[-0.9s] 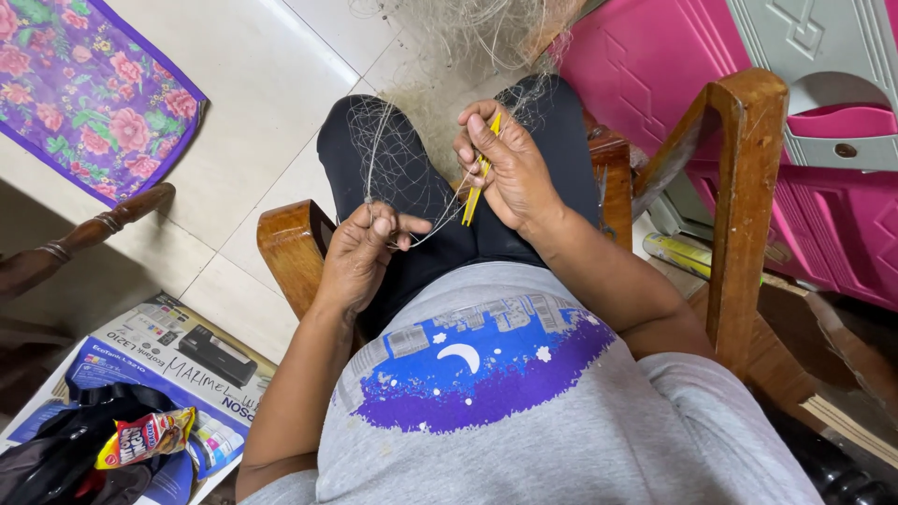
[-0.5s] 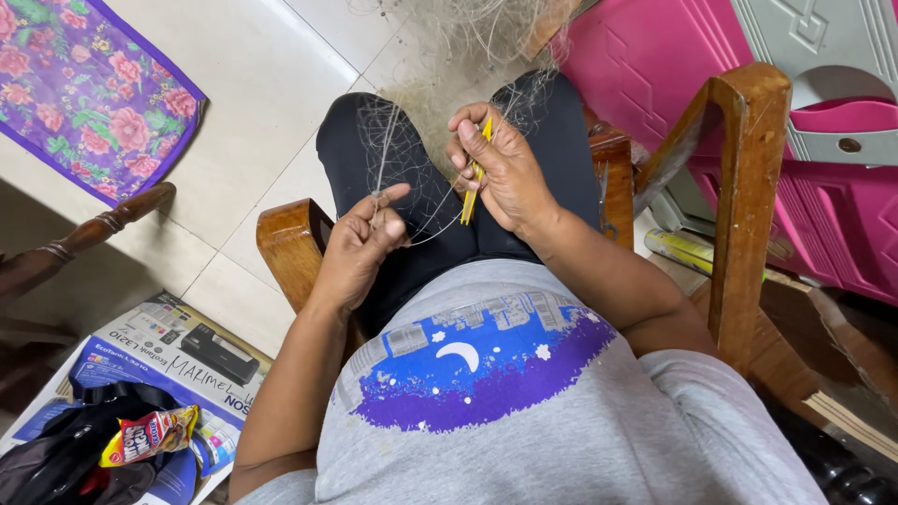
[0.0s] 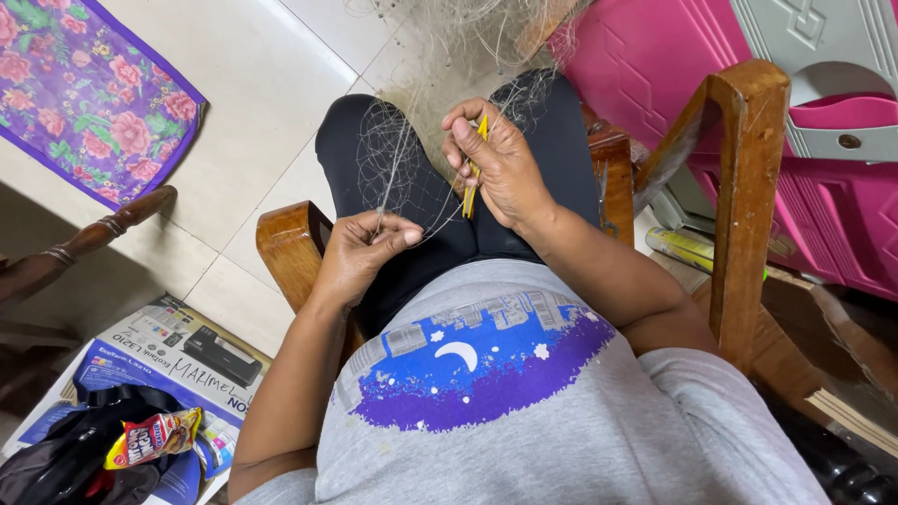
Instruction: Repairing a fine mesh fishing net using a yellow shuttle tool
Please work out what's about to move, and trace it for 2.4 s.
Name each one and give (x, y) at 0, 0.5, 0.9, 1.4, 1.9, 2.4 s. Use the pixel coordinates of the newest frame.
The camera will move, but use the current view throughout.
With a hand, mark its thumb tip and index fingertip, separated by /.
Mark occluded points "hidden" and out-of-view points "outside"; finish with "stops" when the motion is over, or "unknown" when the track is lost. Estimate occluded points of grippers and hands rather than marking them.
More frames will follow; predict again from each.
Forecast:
yellow netting shuttle: (474, 167) (477, 172) (475, 176) (478, 175) (479, 187) (491, 220)
left hand: (420, 238)/(417, 227) (386, 226)/(390, 227) (378, 220)/(381, 219) (411, 223)/(394, 184) (399, 206)/(402, 201) (377, 202)/(381, 209)
right hand: (456, 119)/(447, 122) (455, 124)/(447, 129) (454, 129)/(447, 133) (462, 131)/(448, 140) (460, 140)/(442, 150) (444, 237)/(441, 227)

